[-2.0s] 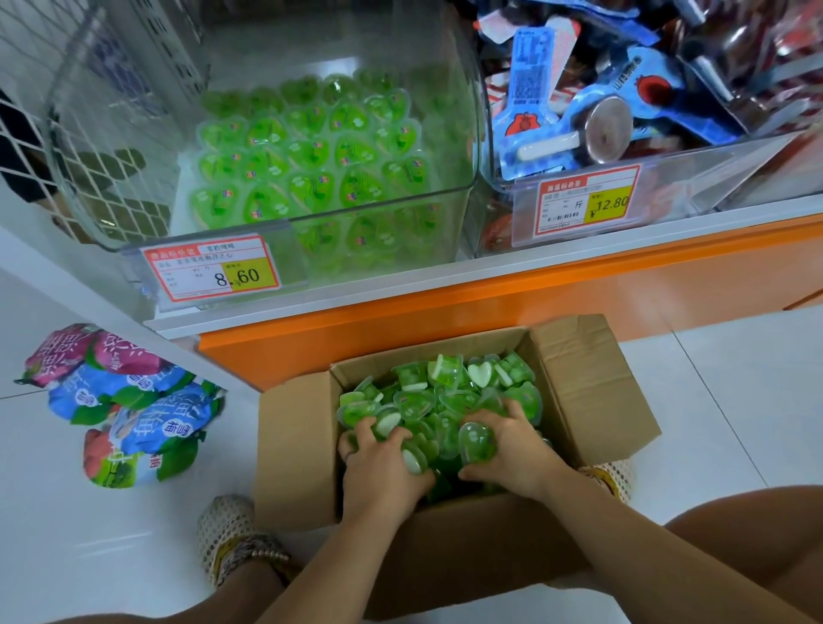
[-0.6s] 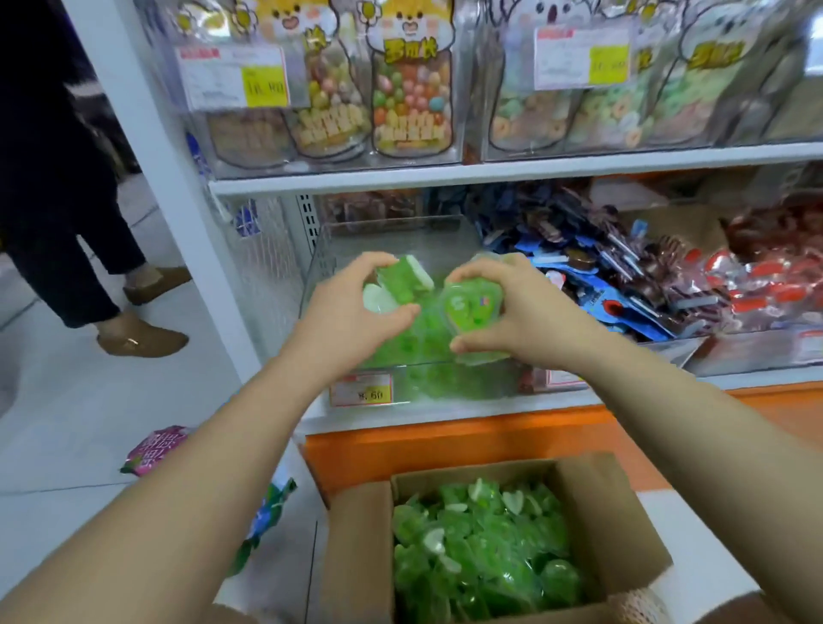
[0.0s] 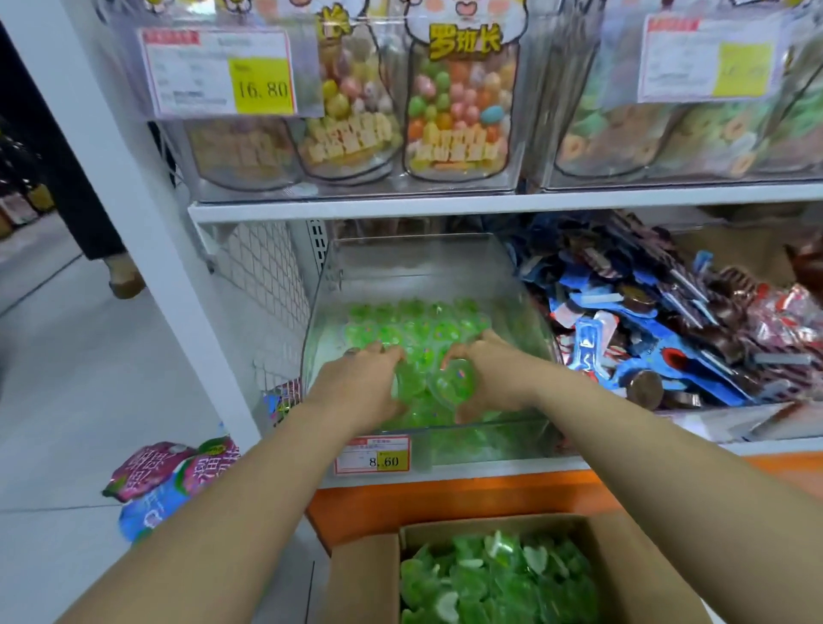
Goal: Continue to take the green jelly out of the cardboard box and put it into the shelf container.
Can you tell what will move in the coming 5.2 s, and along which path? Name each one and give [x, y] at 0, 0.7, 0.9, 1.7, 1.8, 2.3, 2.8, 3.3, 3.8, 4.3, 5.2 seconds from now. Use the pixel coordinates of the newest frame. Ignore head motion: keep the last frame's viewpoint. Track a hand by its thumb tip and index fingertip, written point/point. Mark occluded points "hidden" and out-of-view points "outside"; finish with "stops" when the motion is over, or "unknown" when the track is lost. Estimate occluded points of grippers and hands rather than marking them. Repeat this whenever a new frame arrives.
green heart-shaped jelly cup: hidden [429, 330] [389, 313] [357, 299] stops
green heart-shaped jelly cup: hidden hidden hidden hidden hidden [447, 362] [400, 315] [385, 299] stops
left hand: [410, 404]/[403, 355] [357, 314]/[363, 298] [334, 305]/[343, 291] [318, 291]/[336, 280] [320, 291]/[337, 280] [329, 318]/[349, 308] [320, 324]/[339, 316] [324, 321]/[340, 314] [325, 323]/[341, 316] [324, 323]/[341, 316] [330, 339]/[346, 326]
right hand: [452, 422]/[436, 360] [411, 346]/[415, 315] [372, 317]/[389, 299] [358, 294]/[366, 296] [373, 291]/[370, 287] [438, 381]/[432, 344] [404, 309]/[408, 300] [394, 296]/[397, 294] [395, 302]/[397, 290] [400, 299]/[397, 289] [487, 414]/[462, 375]

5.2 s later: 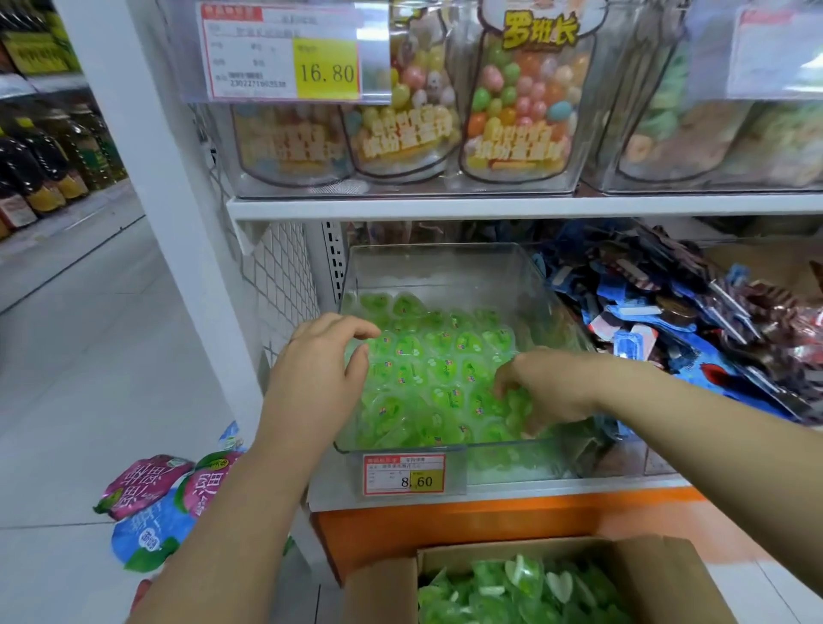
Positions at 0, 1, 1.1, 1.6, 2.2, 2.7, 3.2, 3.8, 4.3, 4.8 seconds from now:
green heart-shaped jelly cup: [517, 407] [442, 298] [441, 300] [434, 305] stops
green heart-shaped jelly cup: hidden hidden hidden hidden hidden hidden [450, 399] [469, 352] [476, 315] [463, 308]
left hand: [358, 348]/[375, 334] [391, 340]/[403, 309] [392, 338]/[405, 292] [387, 342]/[400, 290] [392, 337]/[406, 288] [406, 333]/[421, 299] [391, 346]/[412, 321] [451, 340]/[462, 339] [428, 326]/[440, 292] [427, 333]/[440, 288]
right hand: [523, 431]/[492, 388] [442, 298]/[449, 304] [442, 299]/[449, 304] [446, 306]/[451, 304] [448, 309]/[447, 300] [439, 318]/[431, 311] [434, 434]/[442, 399] [469, 358]/[476, 342] [490, 323]/[490, 320] [475, 320]/[477, 313]

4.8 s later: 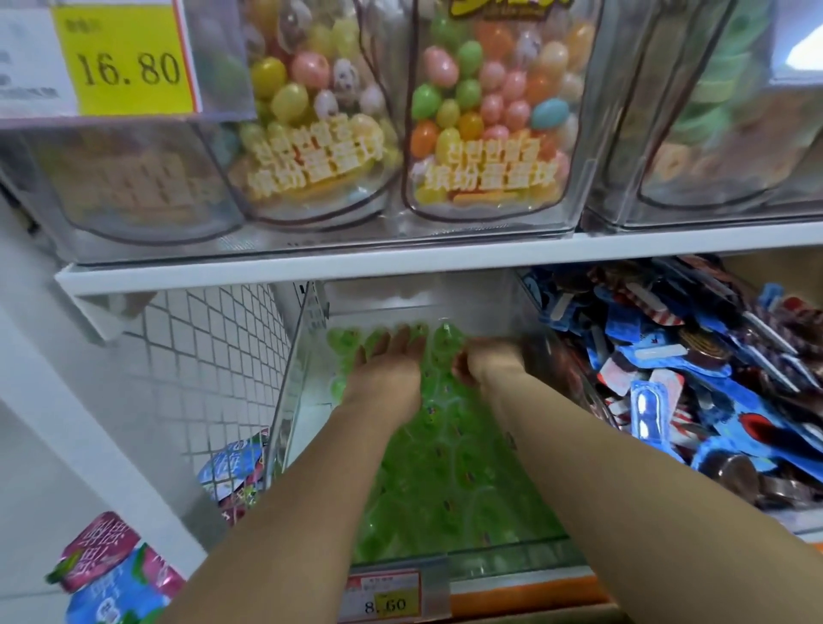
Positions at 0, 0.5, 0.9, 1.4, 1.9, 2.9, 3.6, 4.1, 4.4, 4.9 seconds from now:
green heart-shaped jelly cup: hidden hidden hidden hidden [471, 419] [488, 328] stops
left hand: [405, 374]/[418, 319] [407, 361]/[425, 324] [342, 455]/[366, 431] [351, 453]/[372, 435] [460, 427]/[446, 430] [472, 336]/[480, 338] [489, 370]/[492, 329] [500, 385]/[492, 325] [504, 390]/[488, 323] [490, 387]/[463, 322]
right hand: [462, 353]/[463, 347] [439, 368]/[443, 374] [335, 521]/[353, 510] [402, 528]/[394, 524] [493, 455]/[508, 439] [586, 415]/[587, 413] [602, 437]/[588, 426] stops

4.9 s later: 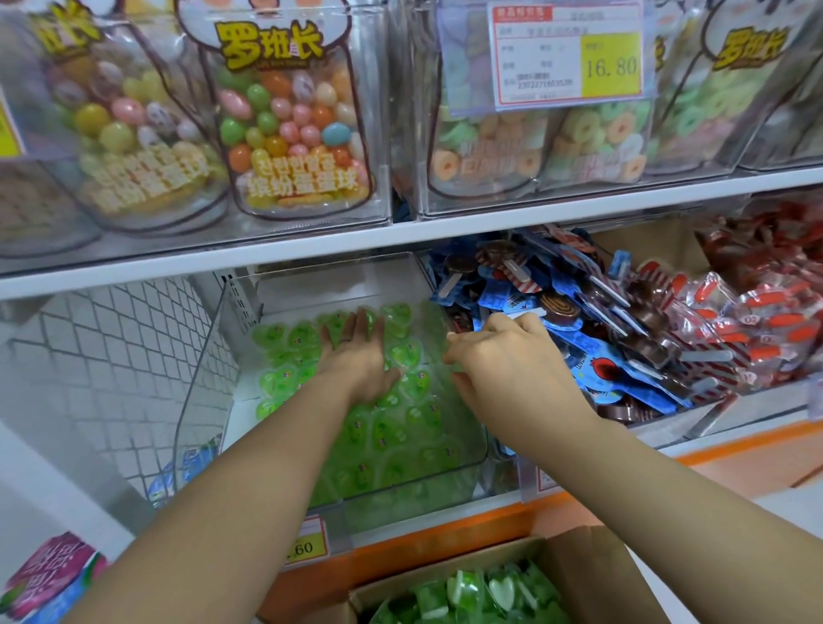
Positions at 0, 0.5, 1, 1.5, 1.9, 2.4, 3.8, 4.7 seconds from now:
green heart-shaped jelly cup: hidden hidden hidden [276, 444] [263, 409] [264, 375] [261, 368] [261, 368]
left hand: [404, 364]/[379, 309] [409, 362]/[393, 308] [357, 369]/[355, 325] [177, 429]/[210, 395] [190, 412]/[213, 379] [191, 404]/[185, 351] outside/[412, 605] outside/[430, 607]
right hand: [483, 394]/[466, 384] [489, 397]/[471, 389] [428, 388]/[424, 388] [270, 464]/[259, 425] [280, 422]/[278, 425] [284, 373]/[282, 379] outside/[496, 612] outside/[461, 611]

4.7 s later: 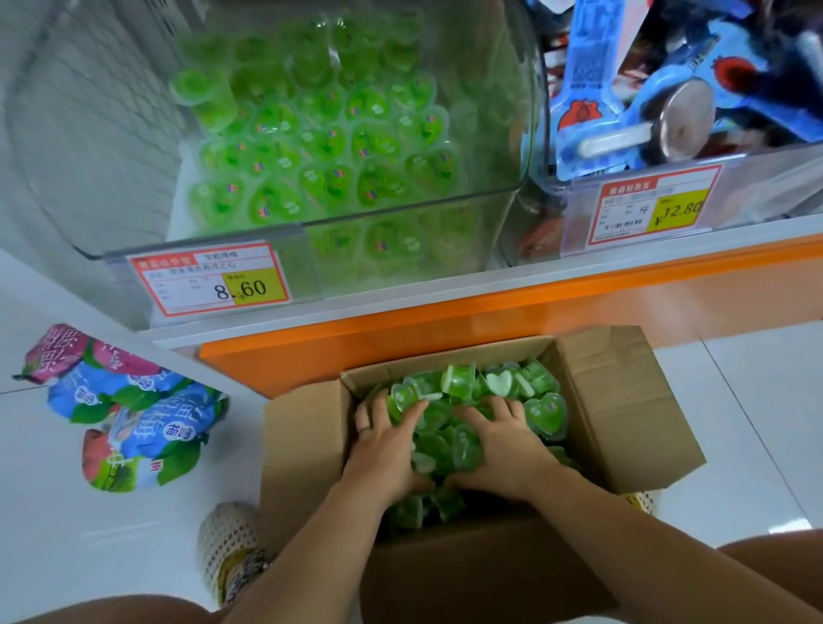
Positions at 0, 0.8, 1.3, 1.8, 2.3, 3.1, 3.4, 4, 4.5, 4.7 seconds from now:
handful of green jelly cups: [426, 437] [415, 427] [412, 428] [418, 428] [416, 424] [111, 23] [229, 98] [265, 194] [264, 218] [264, 218]
handful of green jelly cups: [465, 445] [462, 440] [475, 449] [487, 442] [508, 417] [491, 74] [365, 93] [364, 181] [400, 197] [400, 197]
left hand: [432, 477]/[424, 391] [432, 470]/[424, 389] [394, 480]/[430, 396] [431, 491]/[433, 412] [433, 477]/[437, 417] [254, 289]/[226, 34] [274, 210]/[280, 90] [294, 224]/[311, 198] [202, 85]/[226, 102] [185, 56]/[223, 39]
right hand: [448, 477]/[455, 397] [454, 479]/[459, 394] [464, 502]/[467, 407] [472, 488]/[474, 401] [491, 462]/[497, 377] [427, 284]/outside [354, 196]/outside [342, 236]/[332, 125] [242, 53]/[252, 63] outside

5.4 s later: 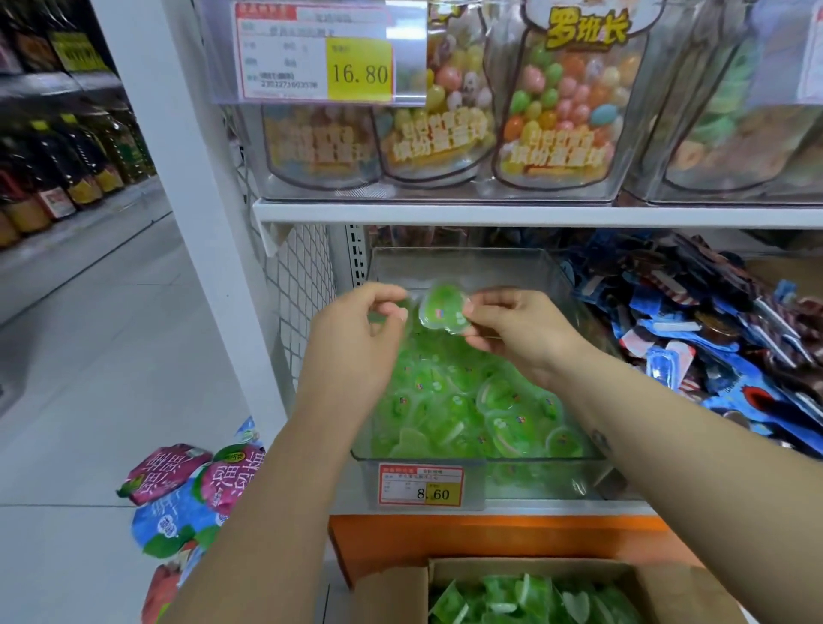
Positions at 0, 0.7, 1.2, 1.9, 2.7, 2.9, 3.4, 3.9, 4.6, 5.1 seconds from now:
green heart-shaped jelly cup: [444, 309] [426, 342] [428, 337] [428, 337] [428, 337] [428, 337] [428, 337] [428, 337] hidden hidden
green heart-shaped jelly cup: hidden hidden hidden [485, 395] [480, 332] [471, 337] [459, 336] [467, 330] hidden hidden
green heart-shaped jelly cup: hidden hidden hidden hidden hidden hidden hidden [507, 396] [490, 344] [502, 338]
left hand: [397, 308]/[410, 294] [372, 330]/[390, 316] [370, 330]/[388, 320] [384, 348]/[400, 333] [452, 330]/[441, 308] [405, 368]/[430, 311] [403, 368]/[428, 312] [437, 362]/[468, 321] [480, 343]/[484, 333] [455, 325]/[461, 303]
right hand: [460, 311]/[463, 307] [442, 338]/[441, 339] [454, 333]/[453, 334] [491, 385]/[491, 375] [502, 337]/[500, 335] [491, 336]/[490, 336] [477, 340]/[475, 337] [501, 392]/[507, 390] [490, 345]/[505, 349] [526, 346]/[522, 338]

